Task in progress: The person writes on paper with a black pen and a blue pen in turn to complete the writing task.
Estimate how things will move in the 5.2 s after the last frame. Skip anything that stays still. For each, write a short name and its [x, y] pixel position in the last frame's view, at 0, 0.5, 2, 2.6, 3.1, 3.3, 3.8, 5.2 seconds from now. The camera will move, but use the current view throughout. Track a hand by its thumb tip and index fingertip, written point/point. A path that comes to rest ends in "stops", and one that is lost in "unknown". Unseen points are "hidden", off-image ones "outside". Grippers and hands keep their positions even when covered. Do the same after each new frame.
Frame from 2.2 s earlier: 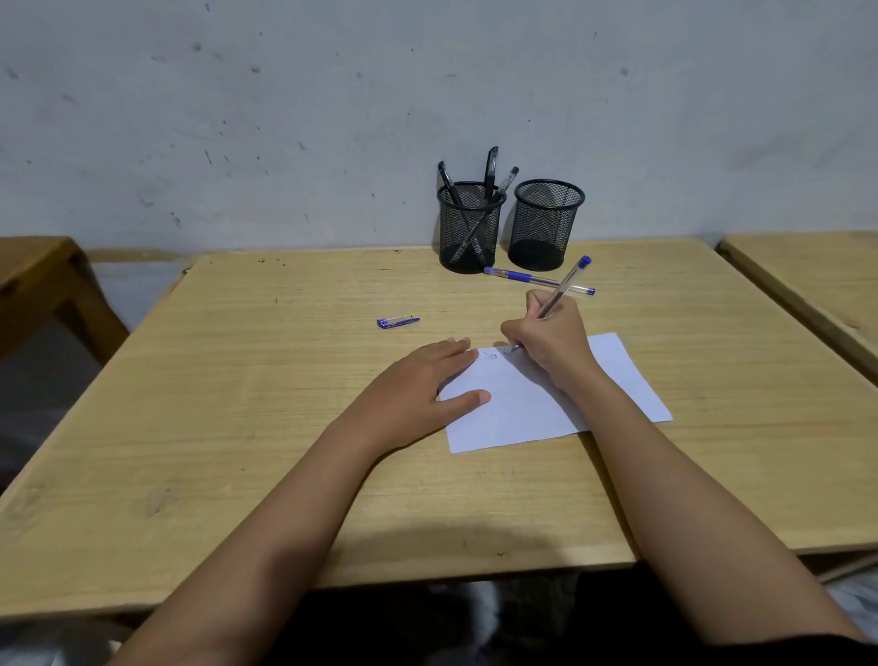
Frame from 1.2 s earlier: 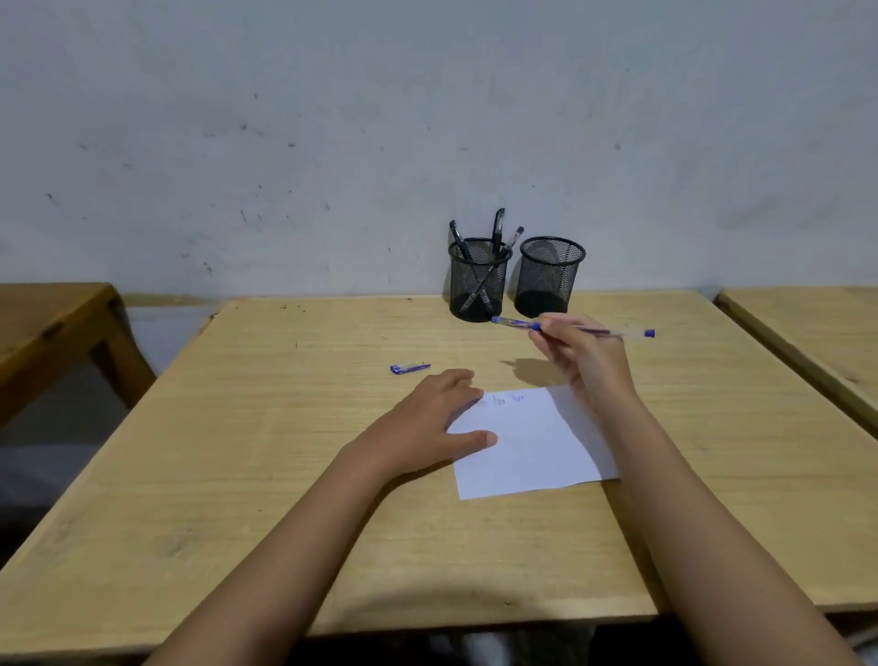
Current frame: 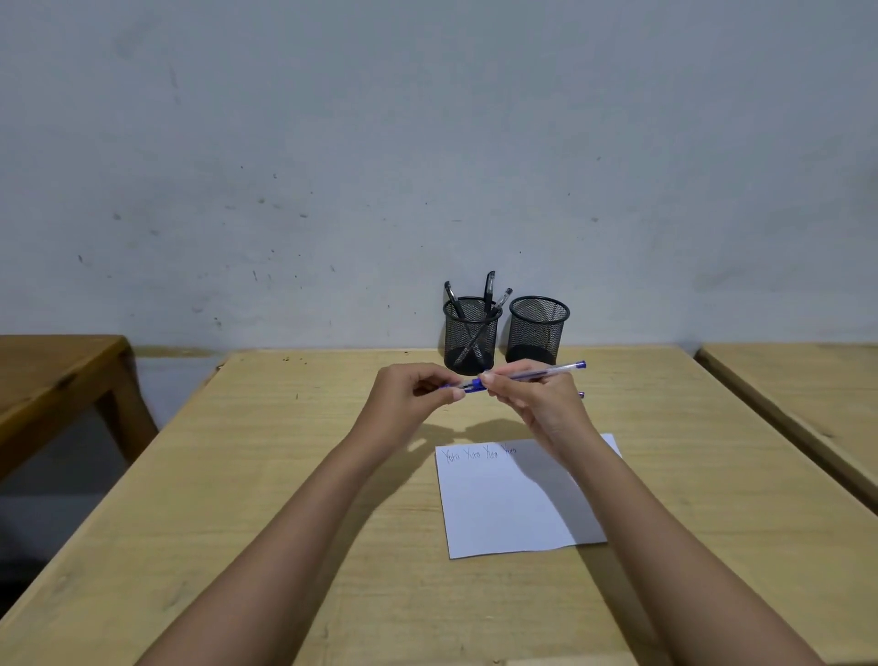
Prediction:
blue pen with clear barrel: [521, 376] [500, 368] [570, 305] [546, 325] stops
blue pen with clear barrel: [579, 394] [579, 394] [579, 394] [579, 394] [584, 352] [625, 337] [625, 335] [571, 383]
blue and clear pen cap: [454, 387] [444, 374] [581, 289] [560, 312] stops
blue and clear pen cap: hidden hidden hidden hidden hidden [563, 375] [525, 347] [400, 415]
left hand: [462, 393]/[467, 384] [445, 383]/[450, 374] [549, 334]/[520, 311] [548, 335]/[523, 317] [544, 335]/[525, 323] [552, 340]/[551, 341] [529, 349]/[540, 355] [403, 416]/[407, 410]
right hand: [481, 381]/[486, 378] [526, 362]/[528, 360] [554, 312]/[560, 302] [571, 368]/[568, 362] [585, 383]/[588, 385] [617, 355]/[625, 362] [561, 331]/[564, 333] [534, 377]/[550, 383]

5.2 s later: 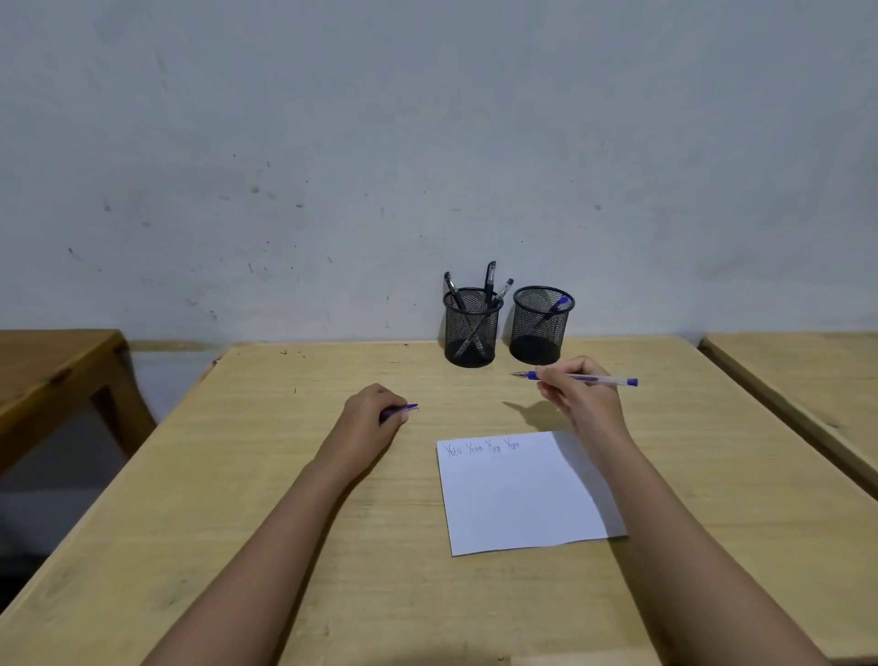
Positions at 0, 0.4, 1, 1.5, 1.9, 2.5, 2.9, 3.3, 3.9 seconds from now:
blue pen with clear barrel: [576, 378] [574, 378] [576, 399] [560, 402] stops
left hand: [403, 411]/[407, 404] [422, 403]/[422, 388] [514, 485]/[508, 434] stops
right hand: [536, 369]/[553, 376] [538, 368]/[537, 372] [519, 411]/[545, 405] [517, 427]/[545, 423] [522, 432]/[548, 424] [525, 432]/[547, 427] [526, 430]/[555, 422] stops

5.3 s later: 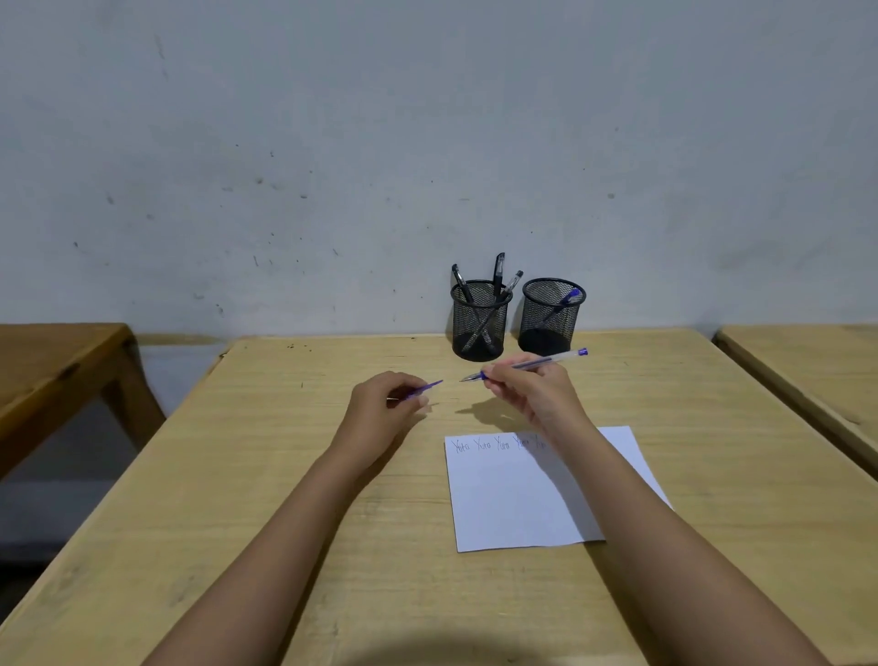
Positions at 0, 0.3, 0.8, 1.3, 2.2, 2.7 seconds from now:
blue pen with clear barrel: [525, 364] [521, 359] [517, 365] [532, 357] [662, 298] [587, 283]
blue and clear pen cap: [418, 391] [438, 374] [452, 377] [464, 367] [713, 268] [612, 256]
left hand: [422, 400]/[427, 394] [447, 382]/[449, 369] [456, 388]/[461, 371] [471, 379]/[474, 360] [554, 328]/[546, 304] [564, 319]/[535, 299]
right hand: [483, 372]/[488, 370] [478, 363]/[485, 362] [468, 376]/[476, 371] [482, 367]/[490, 359] [634, 308]/[649, 303] [580, 275]/[577, 282]

